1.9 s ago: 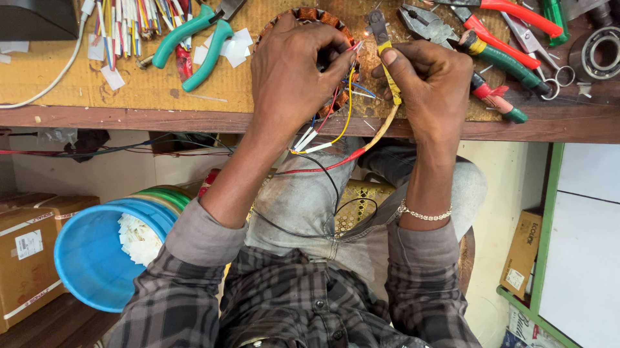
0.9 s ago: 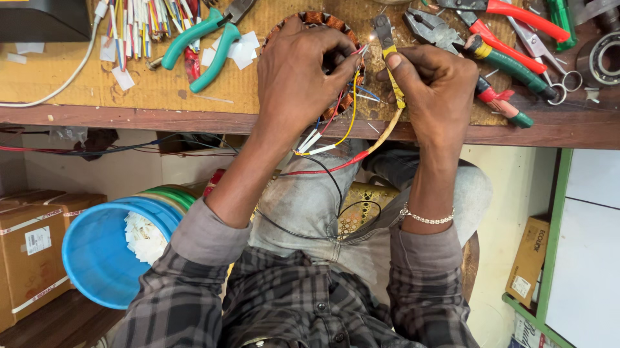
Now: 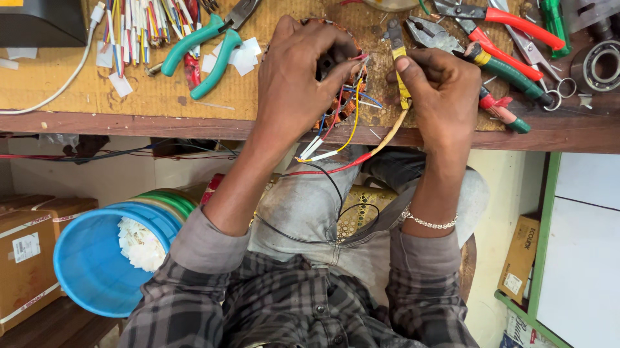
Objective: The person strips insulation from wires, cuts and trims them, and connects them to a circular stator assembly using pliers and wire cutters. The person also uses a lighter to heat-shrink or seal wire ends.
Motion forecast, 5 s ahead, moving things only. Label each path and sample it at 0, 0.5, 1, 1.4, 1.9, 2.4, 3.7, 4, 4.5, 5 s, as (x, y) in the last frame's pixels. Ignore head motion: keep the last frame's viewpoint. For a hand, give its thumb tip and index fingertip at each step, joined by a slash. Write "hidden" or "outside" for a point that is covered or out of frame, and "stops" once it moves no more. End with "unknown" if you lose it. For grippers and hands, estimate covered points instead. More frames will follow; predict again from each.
yellow-taped electrode tool with cable: (400, 60) (405, 58) (405, 60) (406, 61) (398, 64) (368, 104) stops
red and yellow stator lead wires: (350, 102) (350, 107) (350, 107) (347, 106) (349, 109) (349, 109) (335, 126) (335, 126) (339, 119) (339, 133)
left hand: (357, 65)/(345, 49) (375, 48)/(360, 41) unknown
right hand: (398, 63)/(400, 58) (403, 60)/(406, 54) (404, 61)/(408, 52) (406, 60)/(406, 55) (400, 63)/(409, 56) (422, 51)/(411, 53) (382, 81)/(391, 78) (376, 83)/(389, 80) (394, 75)/(387, 65) (374, 79)/(380, 77)

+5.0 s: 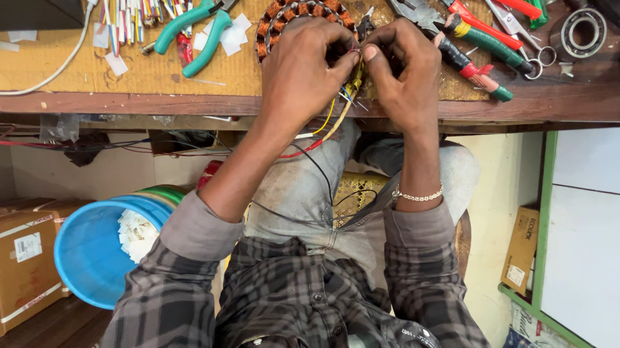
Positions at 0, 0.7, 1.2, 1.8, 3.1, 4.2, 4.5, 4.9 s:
left hand: (354, 55)/(346, 44) (342, 54)/(336, 41) (343, 59)/(334, 30) (342, 57)/(326, 26) (345, 64)/(334, 51) (349, 65)/(334, 49) (346, 60)/(325, 29) (352, 60)/(349, 5)
right hand: (363, 36)/(368, 35) (359, 54)/(369, 32) (352, 46)/(358, 41) (347, 48)/(351, 40) (351, 55)/(356, 57) (339, 48)/(361, 34) (357, 55)/(359, 47) (490, 41)/(484, 48)

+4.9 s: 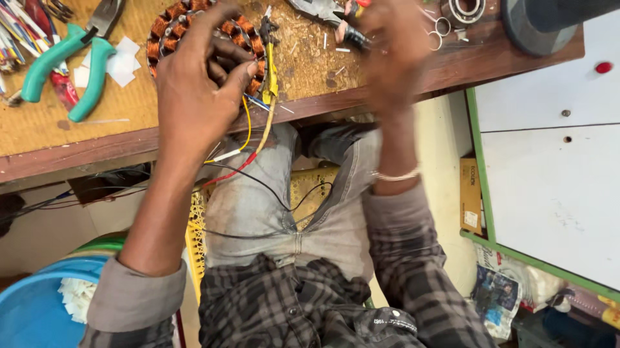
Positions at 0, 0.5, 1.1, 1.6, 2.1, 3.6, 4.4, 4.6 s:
steel scissors: (434, 24) (434, 24) (434, 24) (434, 24) (434, 24) (292, 162) (293, 125) (286, 123)
red and yellow stator lead wires: (246, 111) (248, 105) (238, 102) (248, 97) (247, 102) (251, 105) (258, 103) (257, 99)
left hand: (249, 64)/(224, 9) (248, 56)/(243, 49) (238, 53)/(230, 46) (231, 41)/(230, 36) (245, 59)/(245, 50) (245, 57)/(247, 50) (245, 56)/(247, 42) (244, 53)/(245, 39)
right hand: (376, 15)/(373, 23) (449, 16)/(450, 27) (391, 53)/(393, 52) (366, 76)/(375, 34) (452, 35)/(458, 23) (323, 229)/(276, 210) (311, 170)/(273, 176) (293, 177)/(274, 179)

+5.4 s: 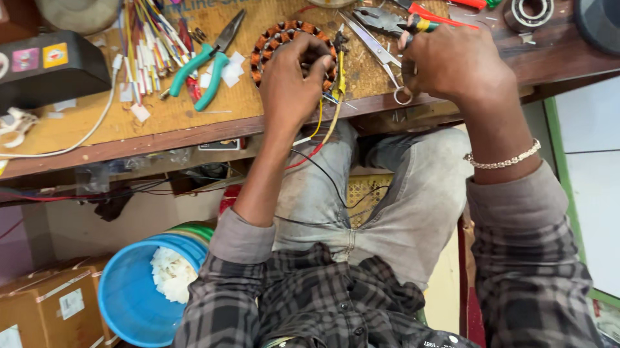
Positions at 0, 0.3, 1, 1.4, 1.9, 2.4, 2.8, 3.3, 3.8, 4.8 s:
yellow-taped electrode tool with cable: (341, 63) (341, 63) (341, 63) (341, 63) (341, 63) (341, 63) (341, 63) (341, 63) (341, 63) (382, 59)
steel scissors: (381, 53) (385, 58) (388, 97) (355, 79) (358, 80) (356, 78) (369, 66) (495, 34) (495, 27) (494, 12)
red and yellow stator lead wires: (320, 112) (317, 115) (316, 108) (321, 107) (321, 108) (320, 106) (320, 103) (321, 105) (317, 100) (323, 72)
left hand: (328, 60)/(322, 54) (326, 60)/(321, 52) (328, 66)/(327, 57) (328, 64)/(326, 54) (327, 65)/(326, 56) (326, 65)/(324, 55) (329, 62)/(329, 54) (322, 60)/(317, 55) (312, 55)/(316, 45) (329, 71)/(320, 46)
right hand: (405, 90)/(418, 66) (405, 97)/(413, 69) (381, 142)/(394, 119) (367, 134)/(388, 101) (372, 130)/(389, 99) (370, 131)/(389, 98) (387, 117)/(399, 95) (496, 55)/(503, 31) (427, 27)/(431, 21) (380, 63)/(380, 55)

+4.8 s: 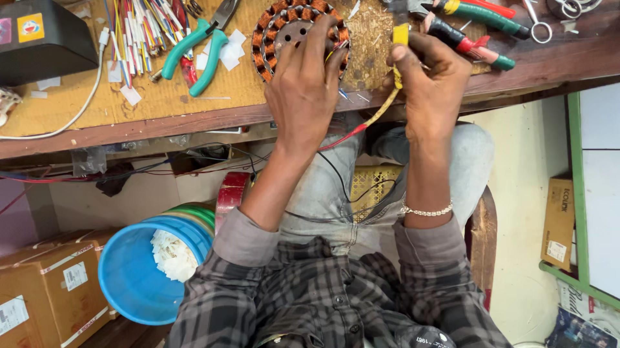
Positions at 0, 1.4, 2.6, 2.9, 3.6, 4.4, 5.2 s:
yellow-taped electrode tool with cable: (400, 41) (375, 39) (373, 42) stops
left hand: (339, 53)/(331, 23) (345, 41)/(334, 34) (344, 40)/(332, 34) stops
right hand: (398, 47)/(399, 37) (381, 52)/(380, 47) stops

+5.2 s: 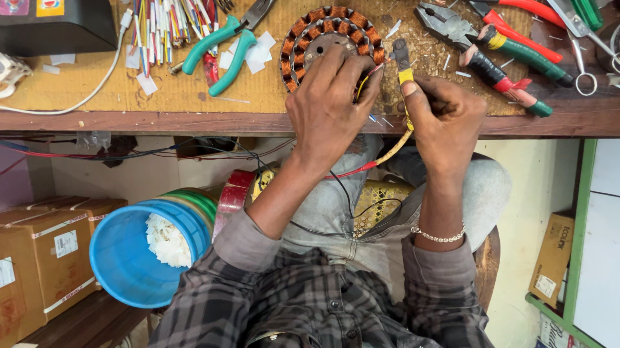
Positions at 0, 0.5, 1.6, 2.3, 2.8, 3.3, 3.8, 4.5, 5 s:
yellow-taped electrode tool with cable: (406, 77) (405, 77) (405, 75) (405, 74) (404, 74) (405, 74) (403, 74) (448, 61) (416, 78)
red and yellow stator lead wires: (362, 85) (362, 85) (362, 81) (363, 82) (362, 84) (363, 83) (361, 83) (364, 84) (353, 122)
left hand: (378, 71)/(366, 64) (377, 71)/(365, 63) (377, 70)/(365, 34) (380, 70)/outside (380, 67)/(354, 2) (376, 69)/(354, 1) (375, 70)/(352, 3) (382, 75)/(347, 17) (292, 167)/(282, 149)
right hand: (410, 85)/(411, 81) (410, 85)/(410, 82) (408, 84)/(410, 79) (410, 83)/(410, 80) (409, 83)/(411, 75) (409, 83)/(411, 76) (408, 83)/(410, 76) (448, 73)/(446, 73) (426, 75)/(435, 68)

